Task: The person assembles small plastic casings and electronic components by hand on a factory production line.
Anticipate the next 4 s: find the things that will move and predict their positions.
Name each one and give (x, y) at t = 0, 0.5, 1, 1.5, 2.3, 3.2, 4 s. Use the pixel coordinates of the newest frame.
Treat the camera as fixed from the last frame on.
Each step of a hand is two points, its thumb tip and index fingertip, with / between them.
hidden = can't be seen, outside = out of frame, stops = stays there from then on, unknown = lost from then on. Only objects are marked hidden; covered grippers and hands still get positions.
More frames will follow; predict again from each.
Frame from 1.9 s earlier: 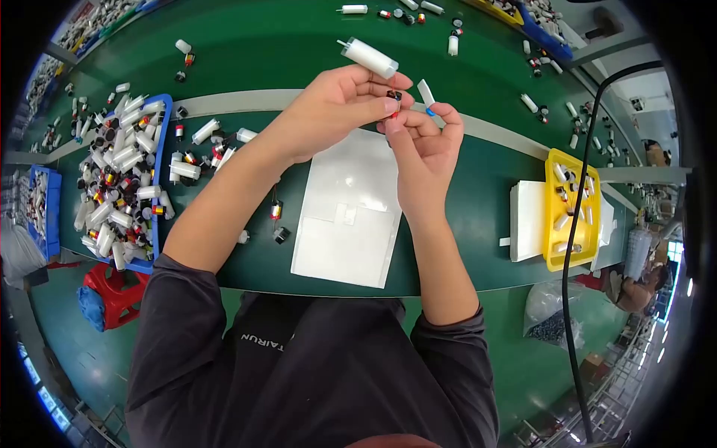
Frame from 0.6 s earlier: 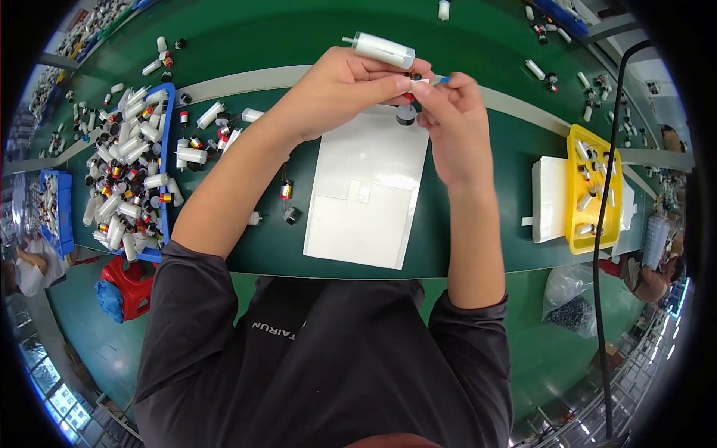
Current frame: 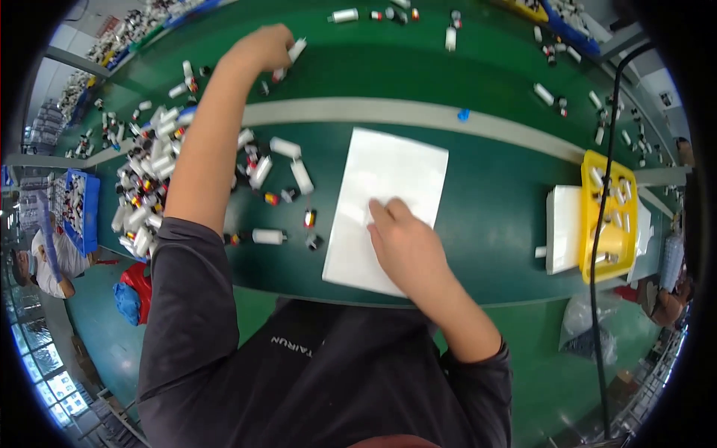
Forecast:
white cylinder with wired components: (294, 53) (246, 56) stops
white cylinder with wired components: (345, 16) outside (384, 113) (335, 114) (379, 104) (387, 136) hidden
white cylinder with wired components: (450, 39) (450, 39) (450, 39) (450, 39) (450, 39) (450, 39) (379, 24)
small white adhesive strip: hidden hidden hidden (438, 116) (435, 130) (428, 130) hidden
left hand: (285, 64)/(291, 49) (358, 4)/(345, 0) (400, 87)/(412, 106) (376, 68)/(408, 81) (417, 122)/(431, 102) (424, 138)/(443, 117) (384, 36)/(366, 22)
right hand: (377, 230)/(381, 212) (380, 234)/(389, 225) (381, 232)/(379, 222) (413, 150)/(442, 135) (441, 137)/(449, 132) (437, 135)/(450, 126) (397, 236)/(403, 222)

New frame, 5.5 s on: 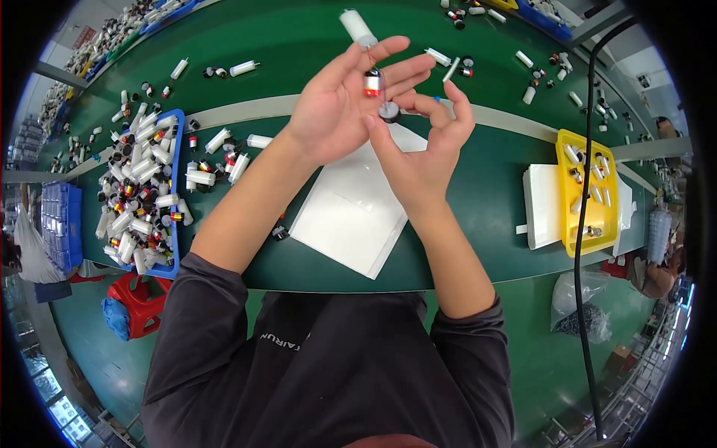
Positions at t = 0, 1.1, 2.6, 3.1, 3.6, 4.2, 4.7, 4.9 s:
white cylinder with wired components: (357, 28) (352, 77) (355, 119) (325, 53) (206, 76) stops
white cylinder with wired components: (438, 56) (438, 56) (438, 56) (438, 56) (374, 49) (374, 83) (371, 79) (365, 79)
small white adhesive strip: (451, 69) (442, 79) (395, 118) hidden hidden hidden hidden hidden
small white adhesive strip: hidden hidden hidden hidden (376, 215) (401, 114) (431, 107) (434, 108)
left hand: (353, 47)/(404, 43) (389, 105)/(405, 88) (393, 127)/(411, 109) (290, 45)/(296, 32) (370, 57)/(366, 43) (350, 59)/(388, 74) (397, 113)/(410, 93) (393, 107)/(406, 91)
right hand: (373, 123)/(441, 83) (402, 121)/(441, 94) (408, 113)/(418, 104) (382, 209)/(385, 193) (382, 219)/(391, 206) (366, 145)/(411, 119) (405, 132)/(442, 114) (433, 124)/(442, 116)

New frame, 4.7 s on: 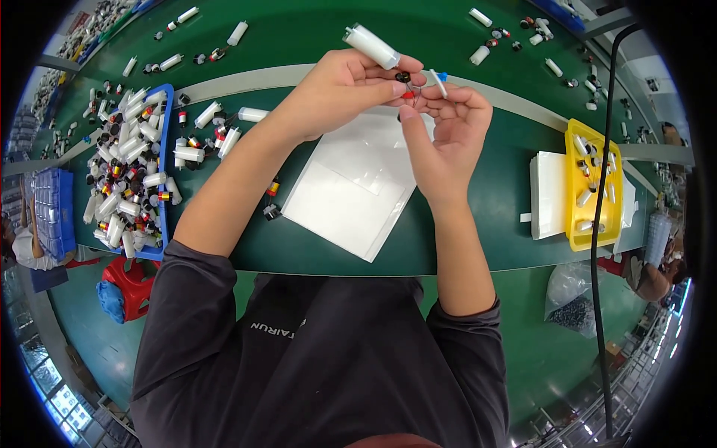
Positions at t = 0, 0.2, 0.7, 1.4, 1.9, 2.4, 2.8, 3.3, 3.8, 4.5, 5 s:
white cylinder with wired components: (372, 46) (364, 46) (384, 68) (393, 95) (257, 54) (184, 47) stops
white cylinder with wired components: (479, 55) (479, 55) (479, 55) (479, 55) (479, 55) (454, 44) outside (298, 38) (360, 41) (367, 67) (375, 75)
small white adhesive strip: (438, 82) (441, 83) (407, 97) (417, 98) hidden hidden hidden hidden hidden hidden hidden
small white adhesive strip: hidden hidden hidden hidden hidden hidden (389, 194) (419, 51) (443, 57) (405, 98) (402, 96)
left hand: (400, 86)/(415, 66) (395, 79)/(411, 64) (406, 97)/(423, 88) (414, 99)/(432, 83) (287, 11)/outside (439, 50)/(426, 35) (426, 19)/(411, 8) (328, 21)/(372, 45) (397, 87)/(414, 64) (395, 90)/(415, 81) (398, 99)/(416, 82)
right hand: (408, 107)/(450, 90) (439, 99)/(449, 92) (423, 94)/(422, 93) (434, 85)/(435, 78) (385, 208)/(393, 182) (384, 207)/(393, 190) (388, 205)/(404, 182) (373, 109)/(422, 65) (408, 98)/(445, 67) (421, 99)/(416, 94) (422, 94)/(430, 88)

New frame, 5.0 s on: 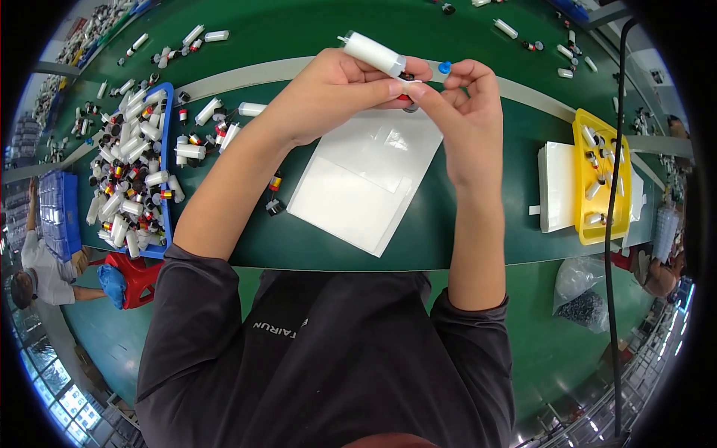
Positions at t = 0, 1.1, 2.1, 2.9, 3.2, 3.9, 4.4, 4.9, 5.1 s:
white label backing sheet: (365, 176) (365, 176) (365, 176) (365, 176) (365, 176) (365, 176) (370, 153) (397, 164) (392, 170)
white cylinder with wired components: (373, 54) (238, 14) stops
white cylinder with wired components: hidden outside (378, 30) (375, 62) (374, 60) (380, 75) (305, 1) (225, 9) (225, 9)
small white adhesive strip: hidden (404, 191) (456, 50) (414, 78) (411, 78) (421, 86) hidden hidden hidden
left hand: (403, 86)/(421, 69) outside (406, 74)/(421, 52) (402, 76)/(420, 68) (400, 78)/(419, 68) (417, 85)/(434, 72) (279, 6)/outside outside outside
right hand: (428, 81)/(436, 75) (408, 199)/(424, 185) (418, 86)/(454, 62) (429, 78)/(428, 74) (424, 79)/(427, 76) (432, 79)/(429, 70) (319, 195)/(325, 159) (357, 205)/(350, 184) (359, 208)/(352, 189)

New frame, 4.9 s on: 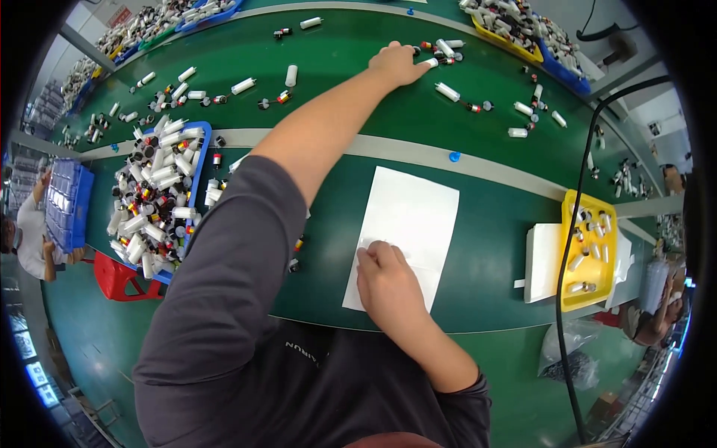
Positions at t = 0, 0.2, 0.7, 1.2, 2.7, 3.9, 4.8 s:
white cylinder with wired components: (429, 64) (412, 50) (347, 83) (406, 127) (392, 172) hidden (241, 110)
white cylinder with wired components: (447, 92) (447, 92) (447, 92) (447, 92) (447, 92) (361, 58) (394, 127)
small white adhesive strip: hidden hidden hidden (458, 156) (423, 178) hidden hidden
left hand: (420, 68)/(406, 55) (424, 60)/(412, 50) (344, 71)/(376, 79) (414, 151)/(435, 145) (417, 185)/(435, 167) (355, 57)/(355, 53) (417, 169)/(426, 142)
right hand: (365, 274)/(362, 255) (367, 277)/(363, 260) (394, 248)/(402, 240) (423, 184)/(456, 164) (432, 178)/(444, 167) (365, 275)/(378, 260) (420, 178)/(460, 162)

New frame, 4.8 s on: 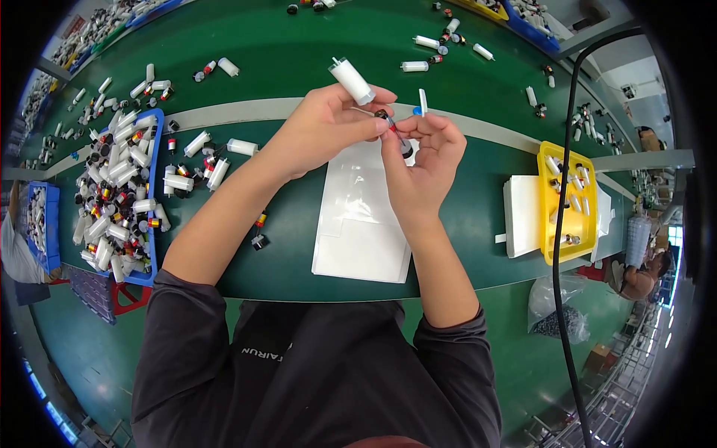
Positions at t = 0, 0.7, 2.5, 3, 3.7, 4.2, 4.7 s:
white cylinder with wired components: (352, 82) (345, 97) (196, 79) stops
white cylinder with wired components: (414, 66) (414, 66) (414, 66) (337, 41) (322, 61) (317, 63) (342, 80)
small white adhesive strip: (422, 101) (386, 129) hidden hidden hidden hidden hidden
left hand: (379, 124)/(388, 96) (373, 126)/(392, 106) (332, 57)/(328, 39) (336, 24)/(361, 38) (307, 42)/(346, 51) (308, 46)/(343, 55) (330, 58)/(367, 72)
right hand: (384, 133)/(425, 113) (400, 130)/(401, 123) (353, 243)/(353, 227) (355, 241)/(366, 226) (372, 186)/(375, 174) (359, 240)/(364, 228) (348, 220)/(360, 207)

